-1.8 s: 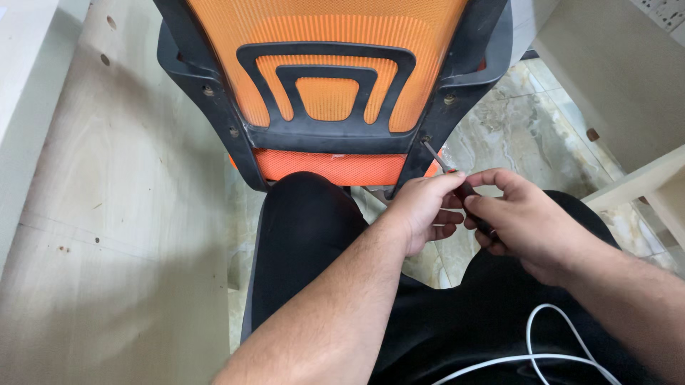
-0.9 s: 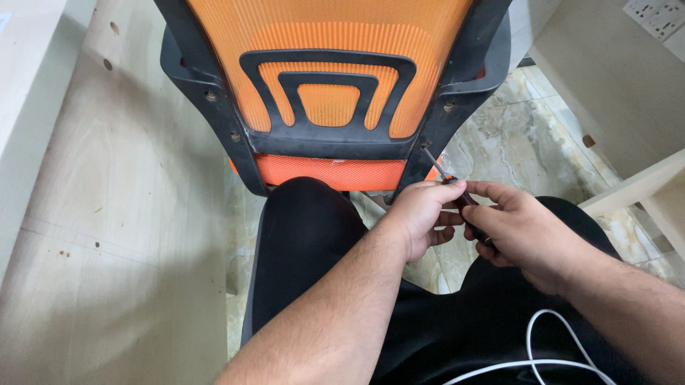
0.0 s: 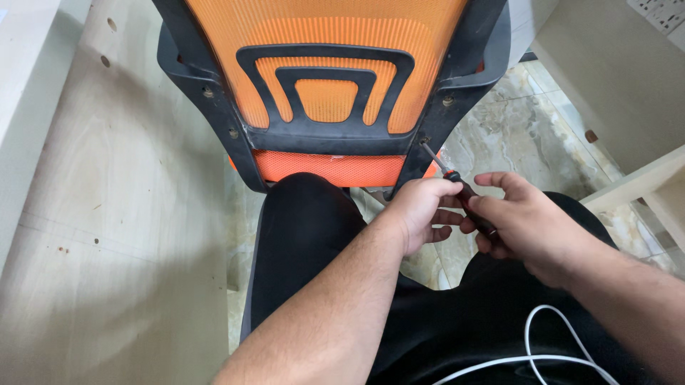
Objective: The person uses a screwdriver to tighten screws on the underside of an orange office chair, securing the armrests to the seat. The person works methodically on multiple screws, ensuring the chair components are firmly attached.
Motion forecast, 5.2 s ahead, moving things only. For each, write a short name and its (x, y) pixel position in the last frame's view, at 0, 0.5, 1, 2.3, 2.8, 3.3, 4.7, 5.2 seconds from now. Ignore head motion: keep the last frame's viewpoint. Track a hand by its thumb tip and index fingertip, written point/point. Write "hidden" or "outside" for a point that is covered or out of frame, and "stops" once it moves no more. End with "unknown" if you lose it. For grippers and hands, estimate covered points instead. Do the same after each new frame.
left hand: (459, 185)/(470, 198) (461, 182)/(465, 200) (459, 180)/(463, 200) (451, 178)/(456, 193) (451, 177)/(457, 193) (450, 178)/(451, 194) (461, 181)/(456, 194) (460, 177)/(452, 187)
right hand: (471, 200)/(474, 185) (463, 206)/(466, 204) (459, 207)/(464, 218) (463, 198)/(457, 220) (459, 208)/(457, 221) (460, 209)/(470, 209) (455, 215)/(470, 203) (456, 217)/(464, 212)

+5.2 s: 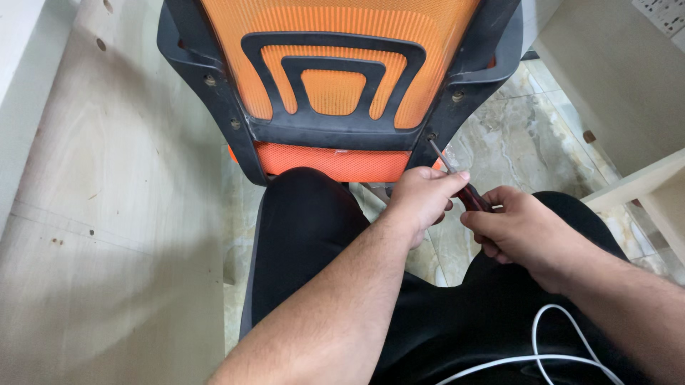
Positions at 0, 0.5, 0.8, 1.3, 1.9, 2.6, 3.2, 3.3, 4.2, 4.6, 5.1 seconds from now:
left hand: (465, 175)/(456, 185) (463, 171)/(458, 183) (465, 169)/(437, 165) (419, 153)/(409, 166) (421, 146)/(422, 163) (420, 150)/(420, 166) (419, 152)/(419, 162) (420, 152)/(418, 161) (425, 155)/(425, 162) (424, 162)/(424, 169) (420, 157)/(418, 168)
right hand: (460, 215)/(468, 211) (463, 200)/(461, 211) (485, 187)/(469, 205) (485, 189)/(462, 201) (494, 193)/(469, 207) (486, 196)/(462, 208) (475, 189)/(461, 207) (475, 190)/(461, 209) (469, 194)/(452, 199) (477, 205)/(483, 209) (473, 188)/(453, 197)

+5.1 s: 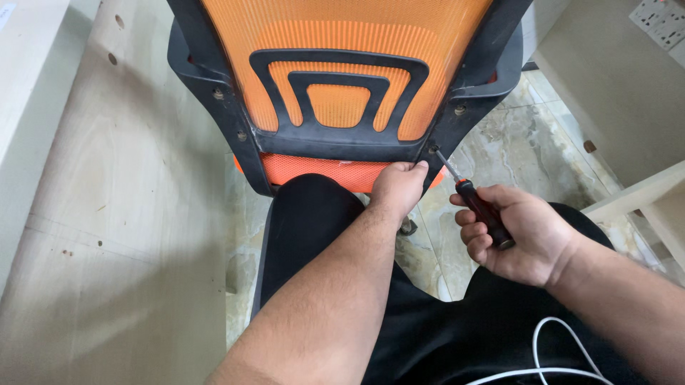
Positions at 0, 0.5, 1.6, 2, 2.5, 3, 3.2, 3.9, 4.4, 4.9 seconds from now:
red and black screwdriver: (470, 196) (483, 187) (469, 199) (469, 196) (471, 193) (470, 191) (468, 191) (474, 189) (476, 189) (477, 197)
left hand: (425, 163)/(424, 173) (432, 164)/(425, 169) (423, 157)/(416, 170) (421, 156)/(415, 169) (422, 156)/(413, 168) (429, 159)/(418, 175) (461, 160)/(465, 176) (423, 154)/(411, 173) (461, 157)/(459, 179) (446, 159)/(425, 166)
right hand: (479, 193)/(459, 202) (485, 200)/(501, 196) (475, 203)/(470, 200) (472, 199)/(459, 208) (470, 205)/(482, 210) (475, 185)/(455, 199) (473, 184)/(465, 197) (475, 202)/(489, 203) (470, 200)/(473, 199) (478, 222)/(499, 212)

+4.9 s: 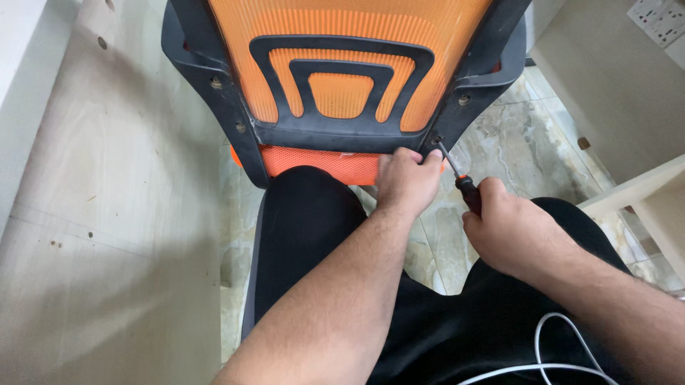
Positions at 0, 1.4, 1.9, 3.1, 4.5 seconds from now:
left hand: (439, 153)/(417, 161) (447, 159)/(411, 163) (443, 167)/(421, 162) (434, 179)/(419, 164) (431, 175)/(420, 161)
right hand: (470, 216)/(490, 207) (484, 186)/(474, 198) (474, 189)/(464, 200) (470, 197)/(465, 210) (465, 192)/(465, 210)

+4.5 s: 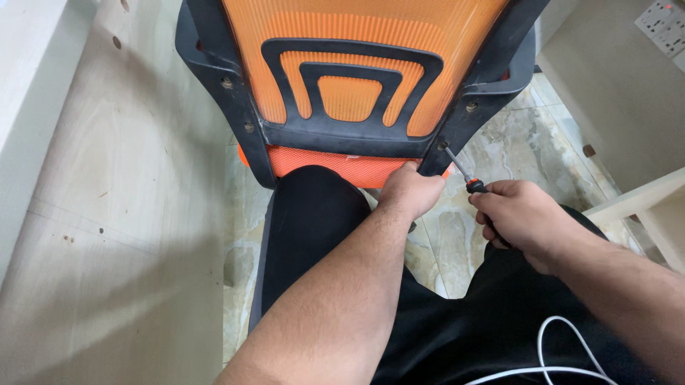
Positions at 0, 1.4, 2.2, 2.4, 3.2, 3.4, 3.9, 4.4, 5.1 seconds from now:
red and black screwdriver: (477, 190) (504, 177) (502, 178) (499, 184) (491, 182) stops
left hand: (438, 180)/(426, 165) (439, 179)/(425, 172) (506, 164)/(493, 176) (505, 168)/(489, 177) (489, 161)/(492, 173) (497, 157)/(489, 172) (482, 158)/(494, 168) (490, 158)/(499, 174) (493, 161)/(490, 174)
right hand: (472, 198)/(473, 216) (505, 176)/(490, 187) (491, 194)/(494, 188) (504, 191)/(493, 194) (508, 191)/(493, 206) (490, 194)/(495, 209) (495, 189)/(486, 210) (495, 191)/(484, 207) (498, 198)/(488, 216)

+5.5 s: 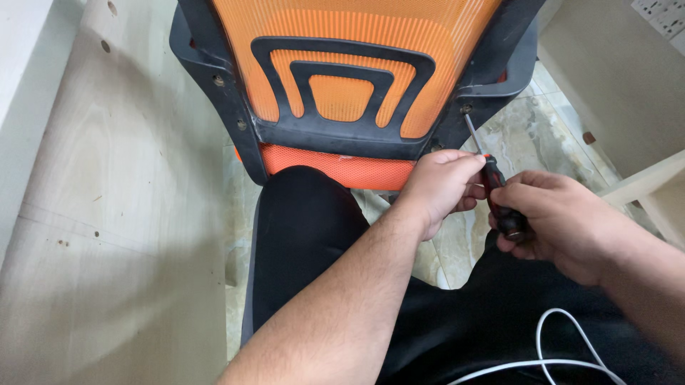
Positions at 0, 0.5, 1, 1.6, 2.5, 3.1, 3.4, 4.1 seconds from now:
red and black screwdriver: (491, 174) (491, 174) (487, 172) (492, 176) (485, 177) (479, 179) (489, 174) (484, 163)
left hand: (484, 153)/(493, 166) (488, 155)/(488, 169) (481, 149)/(482, 163) (497, 159)/(484, 172) (494, 153)/(485, 171) (484, 153)/(482, 169) (441, 152)/(433, 177) (421, 157)/(397, 159)
right hand: (495, 188)/(489, 201) (489, 192)/(489, 210) (490, 185)/(481, 196) (490, 192)/(488, 204) (480, 194)/(477, 208) (490, 191)/(471, 207) (494, 181)/(479, 199) (490, 167)/(476, 185)

